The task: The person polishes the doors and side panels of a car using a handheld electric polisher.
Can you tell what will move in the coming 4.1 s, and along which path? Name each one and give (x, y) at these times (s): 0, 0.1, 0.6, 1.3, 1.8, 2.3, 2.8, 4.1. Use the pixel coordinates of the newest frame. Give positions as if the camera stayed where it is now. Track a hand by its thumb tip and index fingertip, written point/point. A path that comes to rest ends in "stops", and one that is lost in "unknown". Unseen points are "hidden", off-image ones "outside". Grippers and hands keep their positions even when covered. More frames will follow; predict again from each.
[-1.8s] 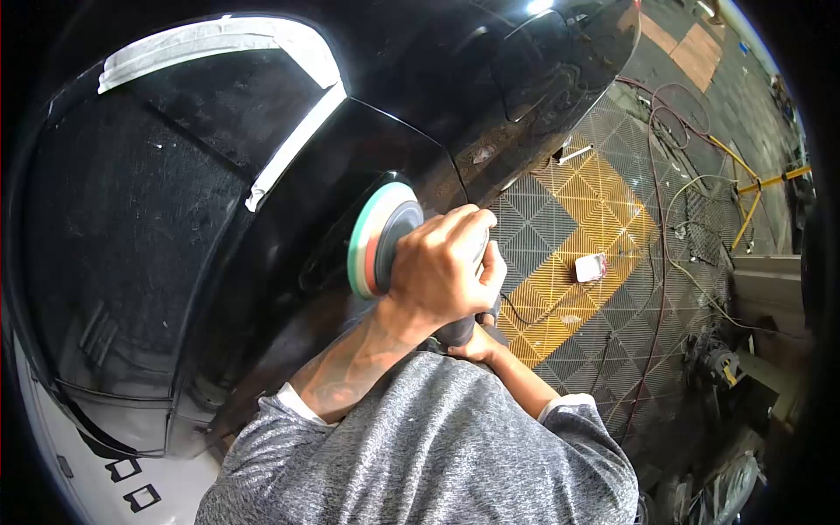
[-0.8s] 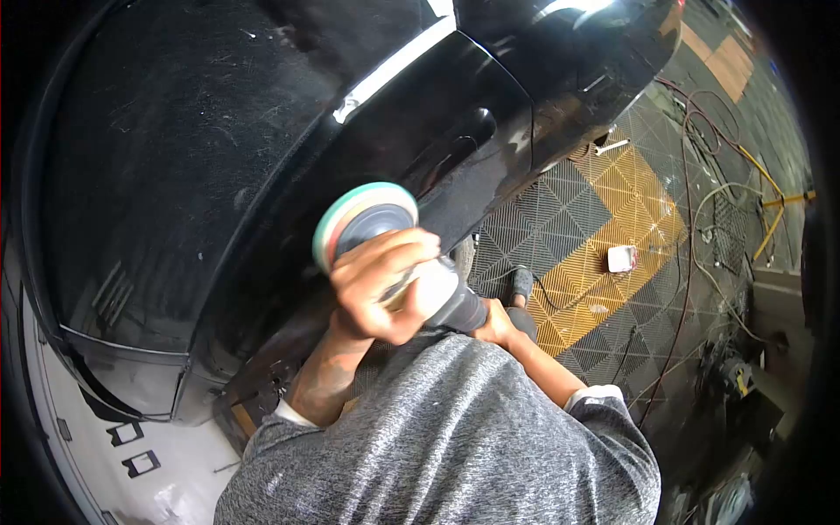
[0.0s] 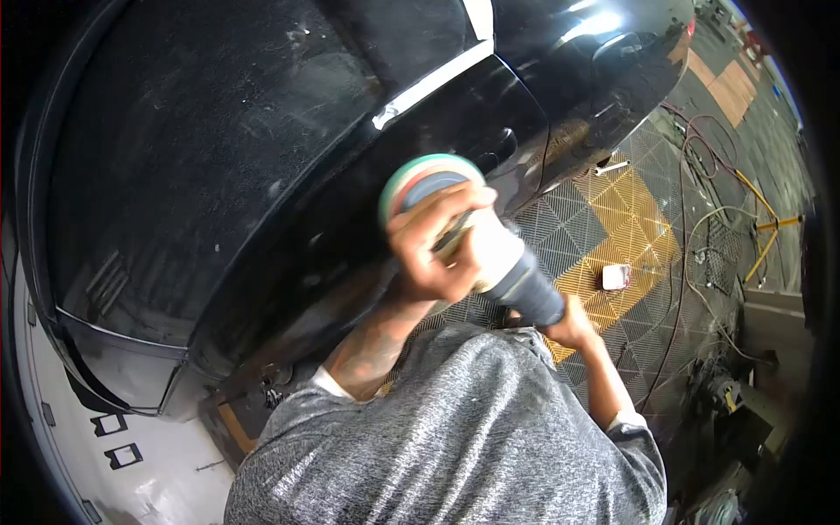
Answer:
electric polisher with green pad: (479, 247) (451, 242) (372, 272) (392, 255) (372, 307) (382, 309) (393, 313) (405, 283)
left hand: (470, 227)/(481, 194) (450, 233)/(463, 202) (389, 274)/(400, 241) (434, 254)/(444, 207) (389, 314)/(393, 288) (398, 314)/(409, 285) (406, 320)/(416, 293) (357, 273)/(366, 252)
right hand: (536, 324)/(543, 305) (500, 315)/(504, 298) (422, 330)/(418, 304) (431, 312)/(428, 291) (414, 349)/(407, 324) (417, 356)/(416, 336) (434, 350)/(428, 331) (446, 357)/(454, 340)

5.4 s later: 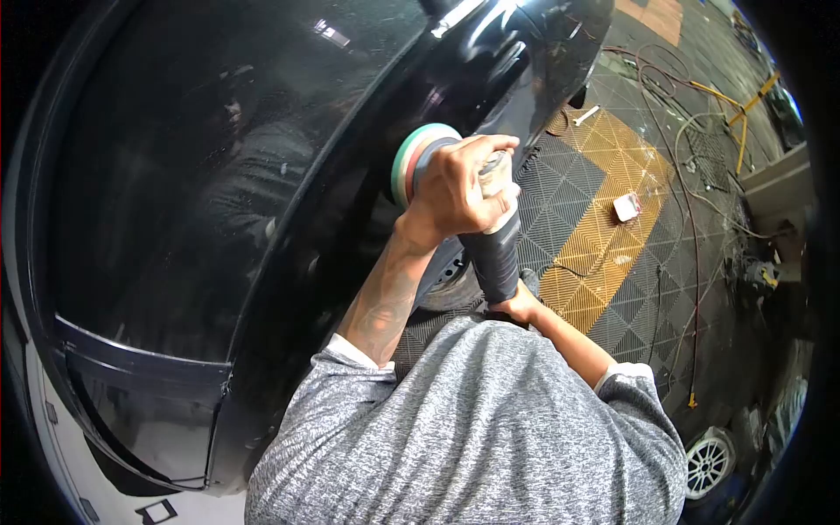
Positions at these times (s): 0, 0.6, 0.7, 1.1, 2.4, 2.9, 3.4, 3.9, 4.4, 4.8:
electric polisher with green pad: (478, 220) (365, 316) (378, 304) (450, 177) (486, 132) (542, 66) (552, 66) (439, 227) (507, 166) (406, 263)
left hand: (508, 184)/(511, 148) (337, 328)/(334, 290) (340, 309)/(334, 270) (443, 106)/(451, 79) (454, 66)/(453, 45) outside outside (390, 199)/(387, 164) (495, 121)/(486, 71) (352, 260)/(356, 224)
right hand: (490, 307)/(486, 284) (451, 342)/(448, 317) (464, 335)/(464, 308) (505, 277)/(502, 255) (569, 223)/(564, 204) (609, 157)/(611, 146) (600, 155)/(595, 145) (519, 276)/(515, 249) (540, 257)/(538, 244) (464, 326)/(471, 309)

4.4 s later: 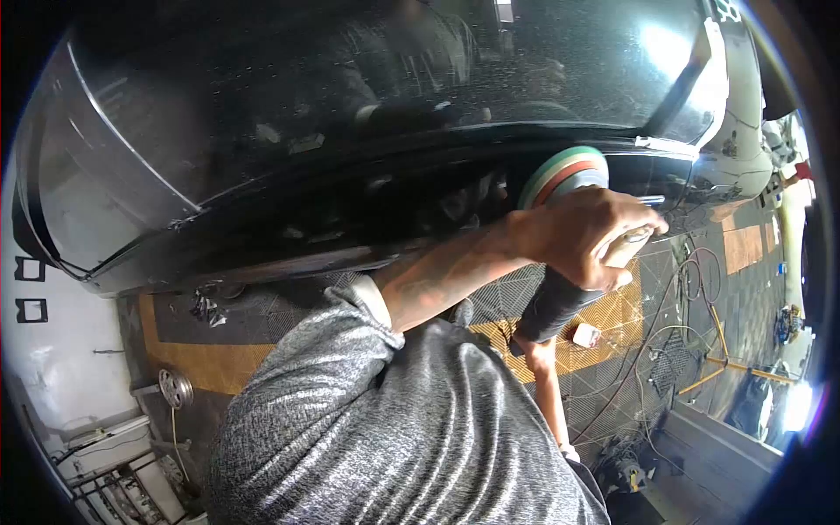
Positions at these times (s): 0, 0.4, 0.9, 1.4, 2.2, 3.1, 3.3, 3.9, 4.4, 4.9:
electric polisher with green pad: (572, 269) (442, 268) (344, 291) (504, 272) (519, 257) (528, 243) (504, 247) (539, 257) (407, 268) (453, 278)
left hand: (622, 268)/(653, 235) (449, 272)/(483, 250) (316, 310)/(331, 273) (566, 286)/(585, 276) (594, 272)/(614, 257) (612, 260)/(628, 241) (578, 261)/(599, 234) (621, 244)/(633, 232) (377, 271)/(404, 234) (469, 262)/(483, 239)
right hand: (517, 334)/(524, 322) (424, 336)/(436, 325) (379, 349)/(392, 319) (454, 333)/(458, 323) (468, 321)/(475, 296) (466, 320)/(473, 298) (459, 324)/(468, 301) (489, 336)/(498, 315) (432, 346)/(445, 327) (431, 338)/(448, 317)

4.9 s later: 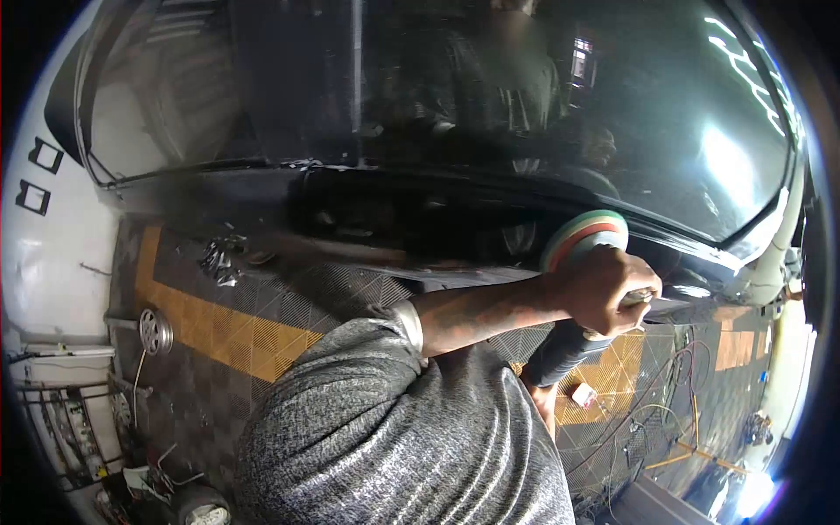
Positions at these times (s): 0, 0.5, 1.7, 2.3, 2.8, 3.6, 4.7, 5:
electric polisher with green pad: (577, 315) (381, 286) (675, 327) (699, 329) (679, 319) (418, 258) (668, 312) (574, 313)
left hand: (638, 308)/(651, 295) (340, 276)/(356, 247) (673, 382)/(681, 358) (716, 370)/(716, 358) (702, 369)/(705, 354) (426, 328)/(463, 297) (679, 361)/(682, 369) (596, 376)/(618, 344)
right hand: (516, 363)/(528, 347) (425, 361)/(442, 342) (610, 422)/(610, 417) (667, 450)/(666, 449) (660, 457)/(660, 453) (482, 442)/(503, 424) (637, 466)/(639, 461) (579, 461)/(590, 448)

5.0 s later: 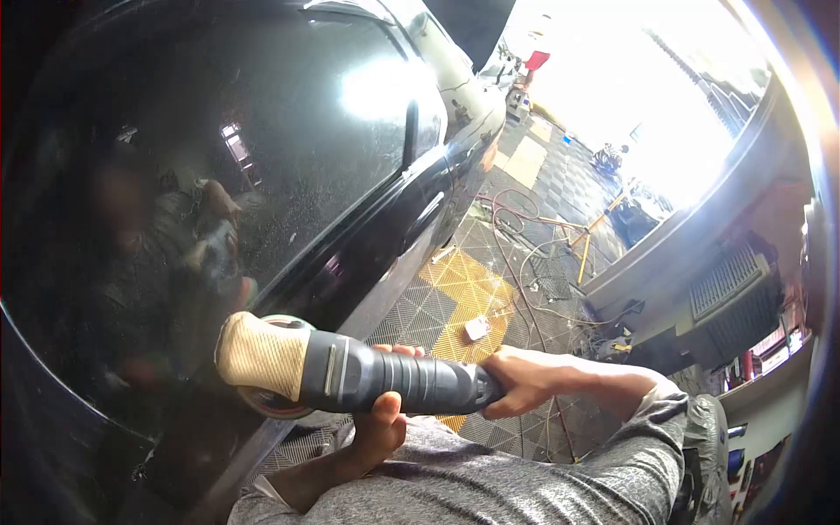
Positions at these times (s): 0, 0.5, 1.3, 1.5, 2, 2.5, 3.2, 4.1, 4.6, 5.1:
electric polisher with green pad: (341, 373) (393, 297) (381, 341) (395, 326) (390, 323) (396, 325) (398, 313) (395, 316) (404, 313) (402, 315)
left hand: (394, 396)/(390, 348) (426, 340)/(420, 321) (417, 380)/(402, 353) (430, 361)/(416, 339) (431, 356)/(414, 333) (432, 355)/(418, 334) (431, 344)/(422, 331) (433, 345)/(424, 328) stops
right hand: (491, 413)/(489, 393) (419, 395)/(421, 386) (392, 417)/(382, 397) (400, 405)/(391, 385) (401, 393)/(388, 380) (407, 398)/(397, 384) (403, 388)/(399, 378) (395, 390)/(388, 377) (399, 388)/(395, 376) (407, 390)/(399, 382)

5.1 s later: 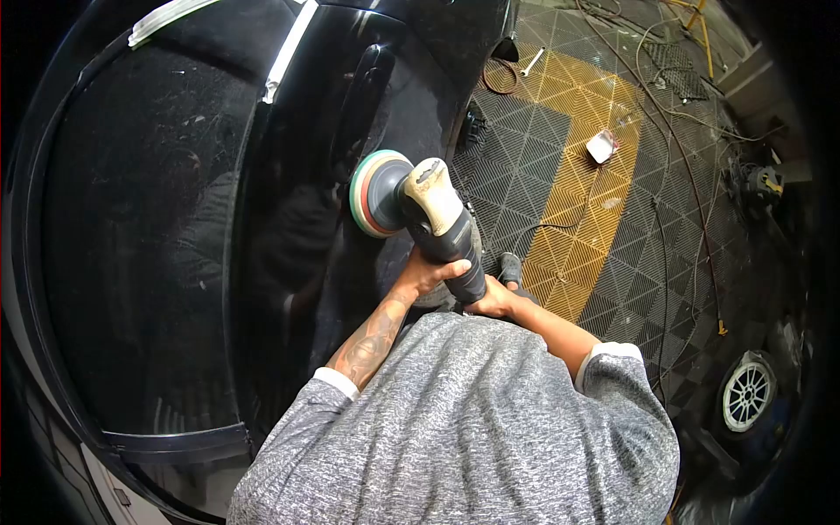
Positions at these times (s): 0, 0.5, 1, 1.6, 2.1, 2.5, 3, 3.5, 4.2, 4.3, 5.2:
electric polisher with green pad: (430, 218) (412, 244) (429, 217) (427, 219) (419, 232) (415, 231) (419, 228) (426, 220) (426, 221) (426, 221) (432, 214)
left hand: (467, 266)/(462, 234) (459, 285)/(451, 254) (468, 266)/(471, 240) (468, 268)/(468, 243) (477, 266)/(470, 239) (470, 267)/(461, 241) (468, 270)/(462, 243) (463, 271)/(464, 246) (467, 275)/(462, 242) (467, 276)/(461, 243) (470, 264)/(466, 236)
right hand: (464, 308)/(460, 292) (466, 314)/(465, 300) (475, 304)/(477, 291) (477, 306)/(481, 294) (485, 303)/(480, 285) (482, 309)/(475, 285) (480, 305)/(478, 289) (468, 314)/(471, 298) (474, 318)/(472, 298) stops

